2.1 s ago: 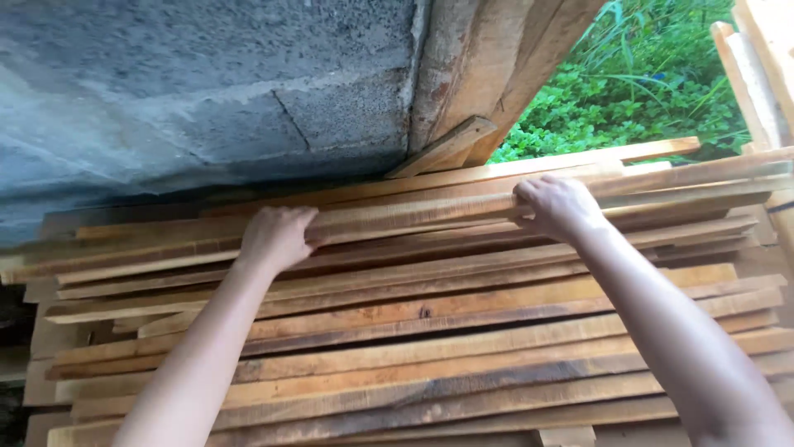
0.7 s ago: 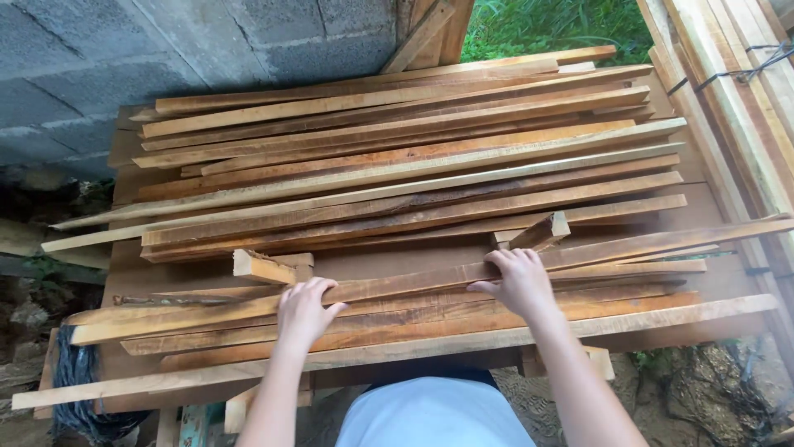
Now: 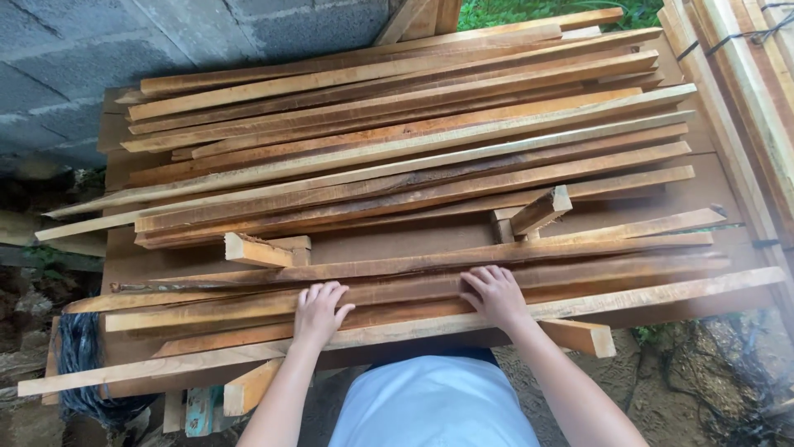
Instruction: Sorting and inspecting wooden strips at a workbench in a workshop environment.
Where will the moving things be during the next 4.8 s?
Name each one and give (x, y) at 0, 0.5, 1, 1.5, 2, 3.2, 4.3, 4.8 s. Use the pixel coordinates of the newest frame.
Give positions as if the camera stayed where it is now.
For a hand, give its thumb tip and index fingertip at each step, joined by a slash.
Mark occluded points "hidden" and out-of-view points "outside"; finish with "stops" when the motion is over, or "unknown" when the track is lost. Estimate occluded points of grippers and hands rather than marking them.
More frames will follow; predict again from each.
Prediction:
golden-brown square-ended wooden strip: (416, 289) (417, 308) (417, 313) stops
left hand: (351, 308)/(346, 290) (364, 327)/(360, 310) (371, 328)/(365, 312) (378, 330)/(367, 315) (382, 335)/(374, 319) (391, 336)/(384, 309) (400, 345)/(387, 306) (396, 347)/(384, 309)
right hand: (461, 296)/(462, 276) (454, 312)/(456, 294) (449, 316)/(452, 299) (446, 315)/(450, 299) (443, 318)/(453, 308) (435, 321)/(437, 300) (434, 339)/(437, 299) (429, 312)/(439, 280)

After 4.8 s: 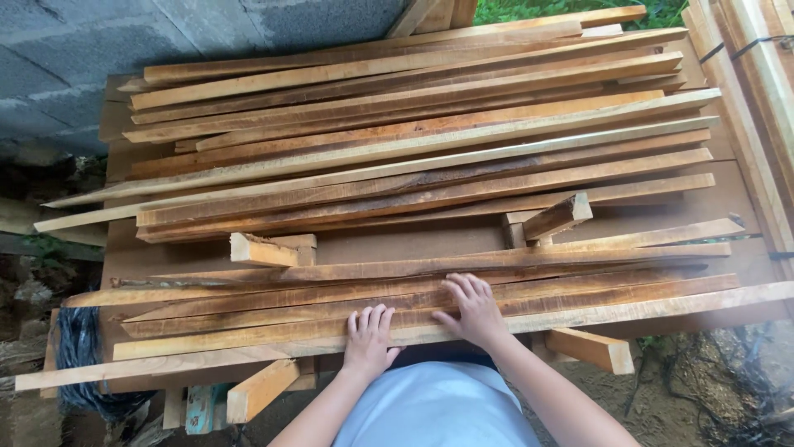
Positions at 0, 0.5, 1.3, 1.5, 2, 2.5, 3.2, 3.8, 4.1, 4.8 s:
pale cream wooden strip with tapered end: (391, 148) (391, 148) (408, 163) (412, 187) (421, 287) (426, 296) (426, 301) (426, 301) (426, 301) (420, 304)
left hand: (398, 346)/(387, 308) (403, 238)/(390, 222) (357, 183)/(349, 167) (357, 208)/(352, 193) (378, 315)/(377, 288) (387, 315)/(386, 293) (392, 320)/(385, 297) (394, 323)/(386, 300) (393, 322)/(386, 304) (401, 327)/(392, 302)
right hand: (433, 313)/(444, 281) (442, 212)/(450, 207) (460, 169)/(471, 146) (457, 186)/(474, 175) (459, 294)/(464, 271) (461, 305)/(463, 282) (459, 304)/(462, 288) (451, 308)/(463, 291) (456, 314)/(465, 293) (440, 309)/(445, 292)

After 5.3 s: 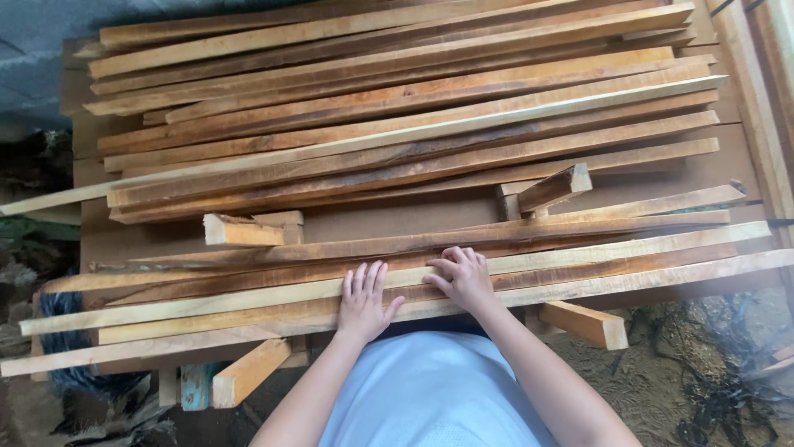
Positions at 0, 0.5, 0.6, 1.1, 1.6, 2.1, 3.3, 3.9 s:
left hand: (402, 298)/(383, 266) (403, 303)/(387, 274) (404, 300)/(388, 272) (402, 294)/(391, 264) (403, 297)/(392, 269) (408, 307)/(391, 268) (405, 296)/(393, 265) (418, 304)/(393, 256)
right hand: (428, 279)/(430, 264) (422, 290)/(426, 266) (425, 286)/(431, 265) (417, 278)/(419, 259) (413, 284)/(416, 267) (414, 286)/(418, 264) (408, 283)/(410, 263) (408, 273)/(410, 257)

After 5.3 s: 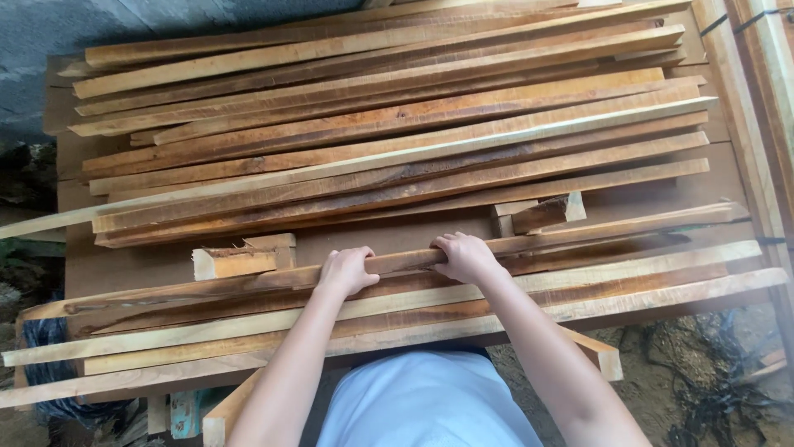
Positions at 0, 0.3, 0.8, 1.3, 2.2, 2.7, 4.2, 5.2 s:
orange wooden strip with pointed ends: (403, 263) (403, 292) (409, 300) (404, 278) (406, 297) (409, 285) (400, 282) (397, 282)
thin brown wooden strip with bark tip: (407, 258) (403, 279) (404, 269) (406, 257) stops
left hand: (376, 278)/(370, 263) (376, 311)/(370, 297) (382, 282)/(376, 254) (376, 285)/(373, 275) (382, 319)/(379, 295) (377, 309)/(376, 286) (387, 291)/(383, 279) (390, 284)/(383, 277)
right hand: (438, 270)/(439, 249) (440, 302)/(443, 283) (436, 275)/(438, 259) (438, 284)/(440, 267) (440, 310)/(440, 284) (444, 298)/(444, 271) (423, 289)/(425, 273) (404, 286)/(429, 277)

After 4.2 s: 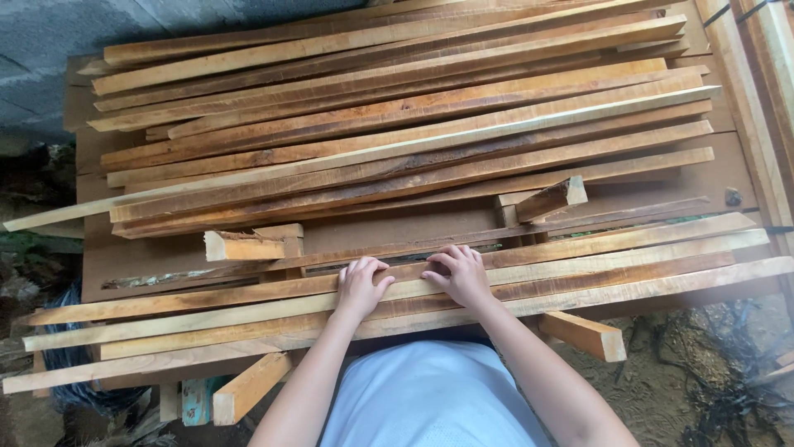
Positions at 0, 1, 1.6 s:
left hand: (391, 281)/(387, 269) (393, 272)/(387, 267) (380, 262)/(372, 237)
right hand: (426, 277)/(428, 261) (407, 273)/(432, 266) (427, 251)/(434, 235)

